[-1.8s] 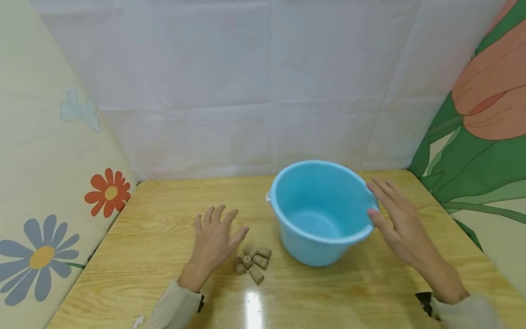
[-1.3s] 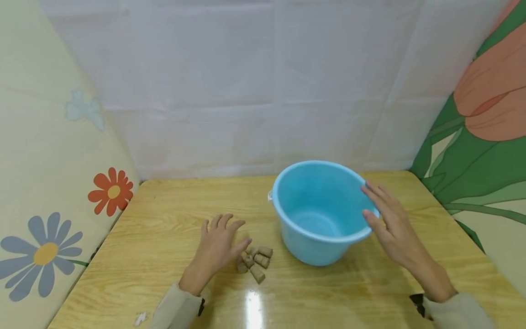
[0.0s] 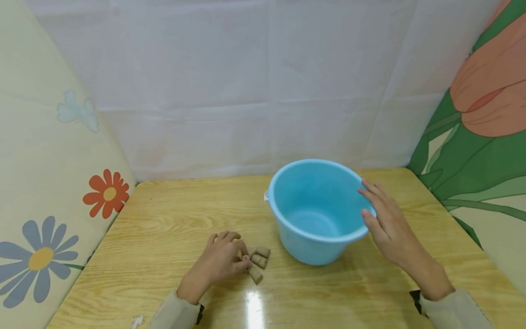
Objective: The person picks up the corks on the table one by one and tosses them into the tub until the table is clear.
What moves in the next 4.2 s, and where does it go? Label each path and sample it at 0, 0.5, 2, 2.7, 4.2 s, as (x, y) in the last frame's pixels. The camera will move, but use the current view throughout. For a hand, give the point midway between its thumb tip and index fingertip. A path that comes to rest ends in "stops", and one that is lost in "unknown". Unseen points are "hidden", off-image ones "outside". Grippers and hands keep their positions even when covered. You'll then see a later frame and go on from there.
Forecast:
tan tapered cork: (246, 260) (245, 253) (252, 202) (276, 198) (293, 204)
left hand: (250, 266) (248, 257) (252, 204) (278, 200) (298, 207)

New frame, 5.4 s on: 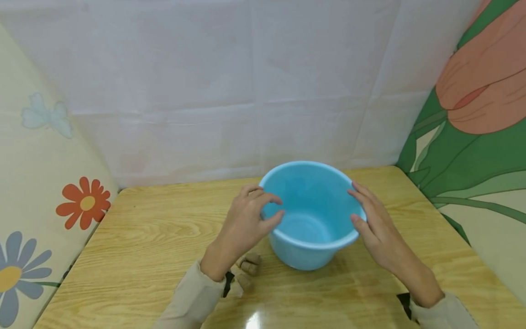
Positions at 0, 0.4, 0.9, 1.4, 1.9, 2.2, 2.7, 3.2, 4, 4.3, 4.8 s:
left hand: (285, 211) (283, 210) (263, 207) (251, 214) (247, 224) (247, 230) (246, 240) (243, 248) (238, 261) stops

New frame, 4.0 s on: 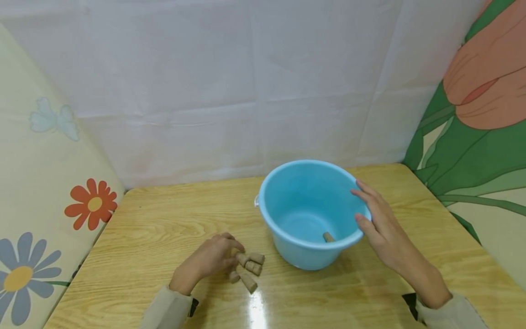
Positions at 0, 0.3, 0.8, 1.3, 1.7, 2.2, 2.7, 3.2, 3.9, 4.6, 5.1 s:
tan tapered cork: (242, 259) (242, 259) (241, 259) (242, 254) (244, 250) (244, 245) (240, 232) (238, 219) (239, 202) (253, 192) (271, 192)
left hand: (242, 260) (241, 261) (240, 262) (240, 257) (241, 253) (241, 249) (237, 237) (235, 224) (235, 207) (250, 198) (267, 198)

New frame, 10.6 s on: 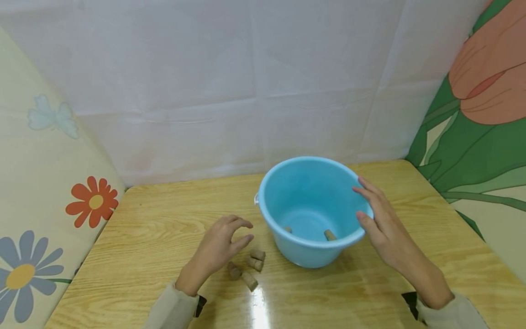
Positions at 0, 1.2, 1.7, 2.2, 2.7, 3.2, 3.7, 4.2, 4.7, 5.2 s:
tan tapered cork: (258, 254) (258, 254) (258, 254) (258, 254) (258, 251) (255, 242) (252, 232) (244, 216) (239, 205) (251, 197)
left hand: (254, 235) (255, 248) (255, 253) (255, 256) (255, 252) (253, 246) (248, 237) (239, 222) (234, 210) (244, 202)

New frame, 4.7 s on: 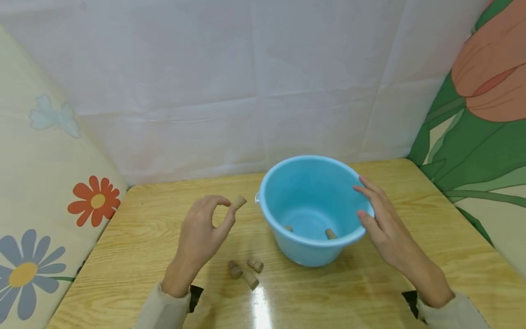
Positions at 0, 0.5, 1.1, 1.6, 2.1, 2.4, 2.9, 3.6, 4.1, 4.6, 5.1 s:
tan tapered cork: (238, 204) (250, 195) (269, 197) (279, 199) (286, 201) (289, 203) (292, 209) (322, 230) stops
left hand: (233, 209) (244, 201) (265, 202) (273, 205) (281, 206) (284, 208) (286, 212) (288, 209) (283, 206) (265, 204) (255, 215)

